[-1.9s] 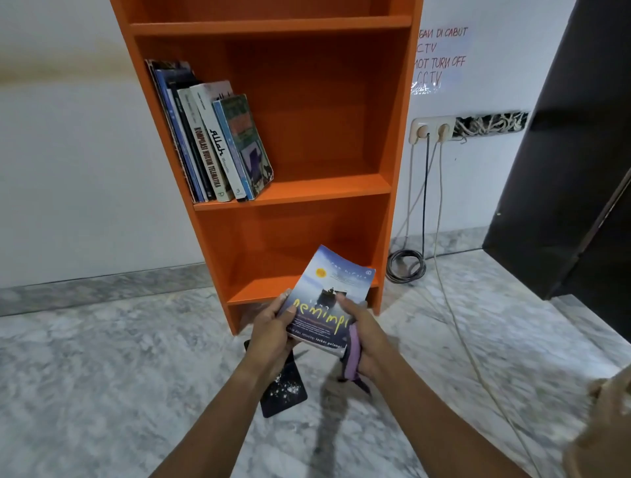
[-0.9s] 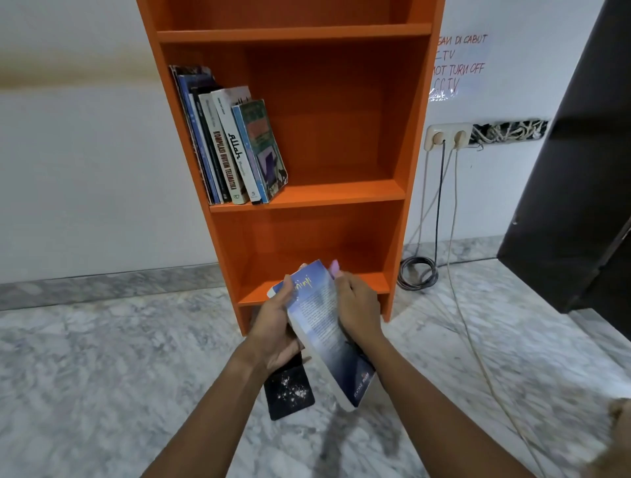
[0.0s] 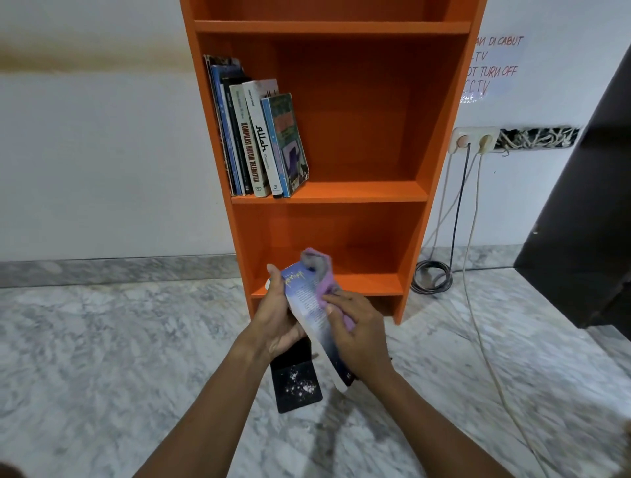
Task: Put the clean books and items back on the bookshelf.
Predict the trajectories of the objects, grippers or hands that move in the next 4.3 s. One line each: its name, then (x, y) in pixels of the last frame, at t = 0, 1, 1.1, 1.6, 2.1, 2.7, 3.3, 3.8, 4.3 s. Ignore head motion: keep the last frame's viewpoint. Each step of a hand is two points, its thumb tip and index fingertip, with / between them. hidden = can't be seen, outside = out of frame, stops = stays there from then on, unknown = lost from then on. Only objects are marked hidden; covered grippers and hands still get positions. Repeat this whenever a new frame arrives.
blue paperback with yellow title: (313, 317) (318, 292) (322, 287) (309, 269) (338, 279) (309, 162) (288, 132) (291, 155) (291, 155)
purple and grey rag: (323, 279) (391, 348) (394, 339) (336, 308) (377, 322) (365, 183) (337, 202) (332, 306) (355, 362)
black metal bookend: (295, 376) (295, 376) (295, 376) (295, 376) (295, 376) (295, 376) (295, 376) (295, 376) (310, 330)
left hand: (270, 264)/(322, 276) (250, 248)/(298, 250) (281, 255)/(303, 272) (310, 287)/(316, 284) (325, 282)/(330, 253) (296, 201)/(290, 195) (293, 164)/(281, 168) (298, 335)/(293, 314) (279, 340)/(275, 339)
right hand: (330, 303)/(322, 295) (363, 300)/(354, 293) (365, 297)/(361, 288) (323, 318)/(326, 306) (359, 256)/(345, 264) (353, 160)/(363, 159) (327, 179)/(330, 182) (322, 275)/(329, 276) (358, 344)/(350, 341)

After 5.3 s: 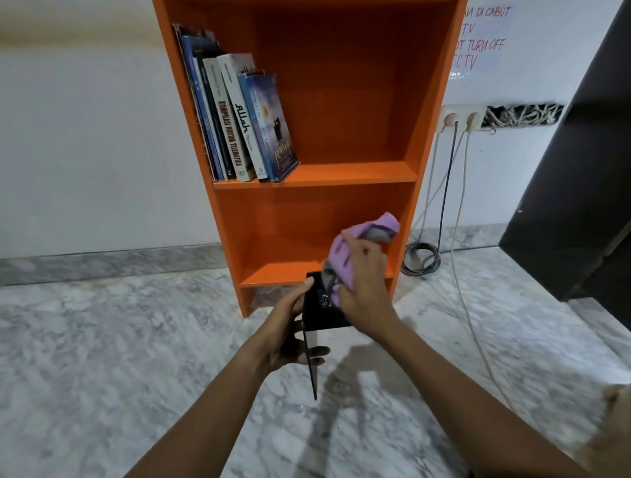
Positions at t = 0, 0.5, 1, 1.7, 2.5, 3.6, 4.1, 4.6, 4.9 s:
purple and grey rag: (350, 251) (311, 300) (318, 306) (348, 274) (314, 300) (347, 285) (356, 299) (324, 289) (339, 319)
black metal bookend: (317, 317) (342, 302) (330, 328) (322, 312) (320, 309) (320, 303) (306, 277) (307, 293) (311, 290)
left hand: (319, 278)/(335, 301) (310, 286)/(326, 314) (312, 285)/(327, 315) (309, 283)/(332, 304) (300, 292)/(326, 305) (314, 289)/(335, 298) (286, 270)/(310, 271) (289, 285)/(319, 291) unknown
right hand: (342, 280)/(345, 235) (329, 355)/(318, 340) (324, 321)/(316, 293) (345, 291)/(340, 261) (301, 304)/(296, 289) (354, 310)/(355, 265) (355, 289)/(358, 266) (306, 304)/(294, 291) (339, 295)/(332, 302)

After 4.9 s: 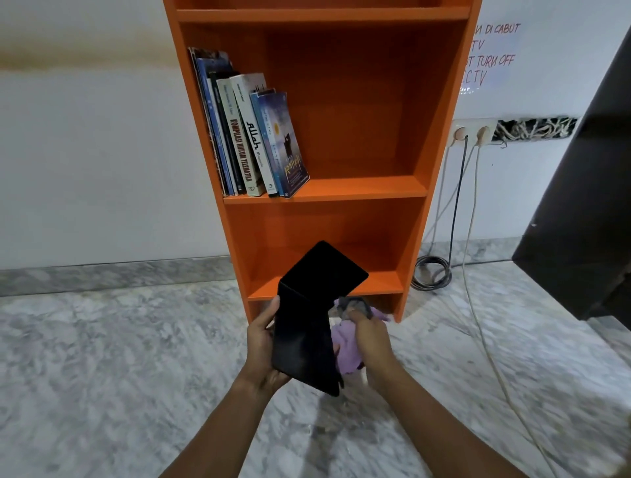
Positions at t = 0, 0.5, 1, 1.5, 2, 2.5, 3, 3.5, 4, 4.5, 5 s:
purple and grey rag: (348, 337) (376, 316) (295, 332) (324, 324) (290, 288) (337, 292) (356, 266) (346, 270) (260, 312) (303, 299) (277, 263)
black metal bookend: (320, 316) (329, 312) (278, 296) (299, 333) (311, 299) (300, 320) (313, 315) (320, 341) (279, 288) (259, 306) (294, 342)
right hand: (348, 312)/(341, 319) (366, 287)/(371, 303) (293, 336)/(295, 308) (314, 283)/(296, 281) (286, 324)/(270, 310) (332, 297)/(324, 300) (348, 262)/(344, 248) (334, 263)/(322, 258) (252, 357)/(235, 324) (306, 330)/(301, 294) (268, 285)/(256, 241)

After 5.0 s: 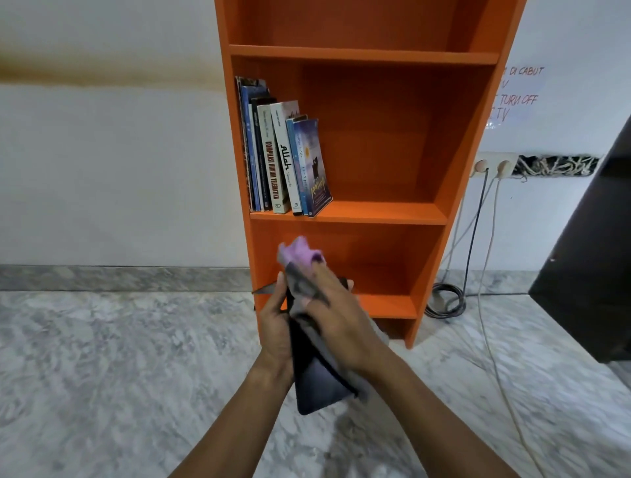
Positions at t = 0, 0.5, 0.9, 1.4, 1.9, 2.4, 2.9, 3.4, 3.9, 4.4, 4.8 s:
blue paperback with yellow title: (312, 167) (312, 167) (312, 167) (312, 167) (312, 167) (312, 167) (312, 167) (309, 160) (303, 154) (315, 159) (313, 163)
purple and grey rag: (306, 281) (371, 347) (310, 270) (347, 377) (320, 341) (389, 286) (378, 242) (369, 254) (361, 250) (335, 246) (334, 244)
black metal bookend: (314, 360) (325, 341) (320, 380) (314, 327) (235, 288) (325, 210) (361, 175) (352, 206) (344, 202) (326, 194) (329, 184)
left hand: (289, 275)/(318, 271) (297, 272)/(314, 274) (310, 298)/(323, 293) (290, 268)/(317, 272) (263, 245)/(282, 256) (276, 225)/(281, 227) (318, 186)/(310, 193) (322, 184)/(283, 175) (311, 182)/(289, 178) (313, 179)/(292, 176) (295, 173)/(281, 165)
right hand: (296, 301)/(287, 258) (375, 286)/(376, 270) (304, 308)/(297, 276) (351, 311)/(337, 314) (303, 359)/(302, 307) (369, 207)/(372, 224) (380, 171)/(380, 183) (370, 197)/(383, 168) (353, 202)/(360, 175) (326, 198)/(330, 180) (326, 199)/(325, 195)

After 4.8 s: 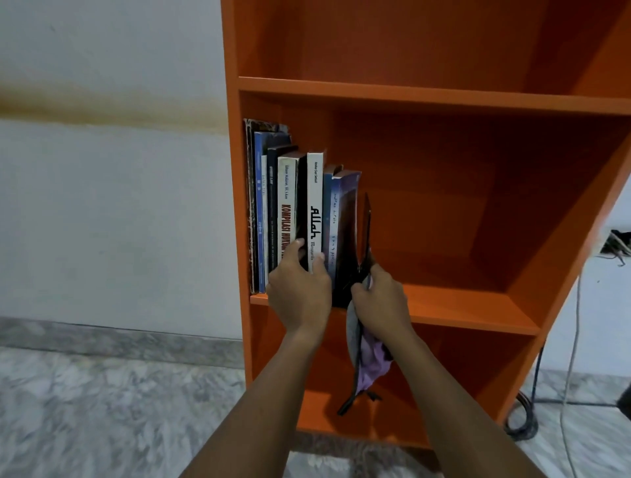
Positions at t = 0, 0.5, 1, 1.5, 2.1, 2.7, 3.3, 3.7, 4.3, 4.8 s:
blue paperback with yellow title: (342, 232) (340, 231) (342, 232) (344, 227) (339, 226) (339, 235) (339, 235) (339, 235) (356, 237) (358, 237)
row of assorted books: (287, 215) (286, 216) (286, 218) (287, 218) (286, 217) (286, 212) (288, 212) (288, 212) (314, 212) (317, 213)
left hand: (318, 249)/(299, 235) (329, 267)/(317, 247) (330, 269)/(323, 275) (353, 262)/(310, 253) (346, 267)/(325, 270) (301, 262)/(253, 237) (298, 263)/(248, 243) (297, 259)/(248, 238) (304, 256)/(267, 238) (312, 249)/(277, 233)
right hand: (358, 284)/(356, 276) (359, 285)/(357, 283) (357, 287)/(361, 264) (351, 285)/(353, 262) (351, 285)/(353, 259) (346, 283)/(350, 263) (347, 285)/(351, 271) (346, 285)/(349, 275) (350, 285)/(352, 264) (351, 283)/(355, 258)

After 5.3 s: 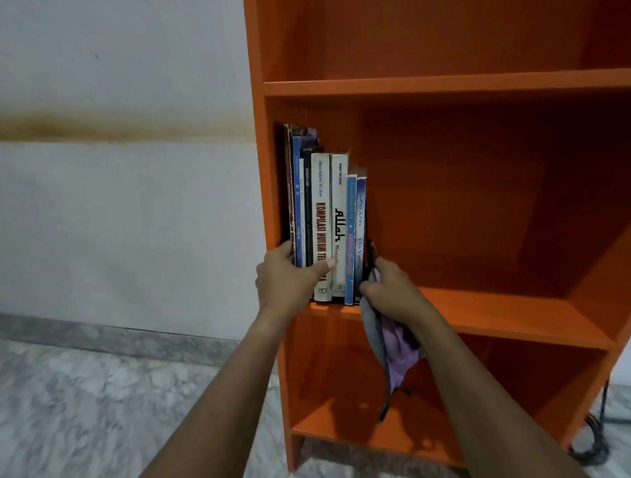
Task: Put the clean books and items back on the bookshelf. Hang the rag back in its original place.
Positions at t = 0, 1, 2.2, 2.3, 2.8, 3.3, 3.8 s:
purple and grey rag: (391, 340) (368, 374) outside outside hidden outside outside
left hand: (333, 262)/(313, 245) (358, 388)/(342, 294) outside outside unknown
right hand: (362, 288)/(360, 273) (371, 299)/(370, 255) outside outside unknown

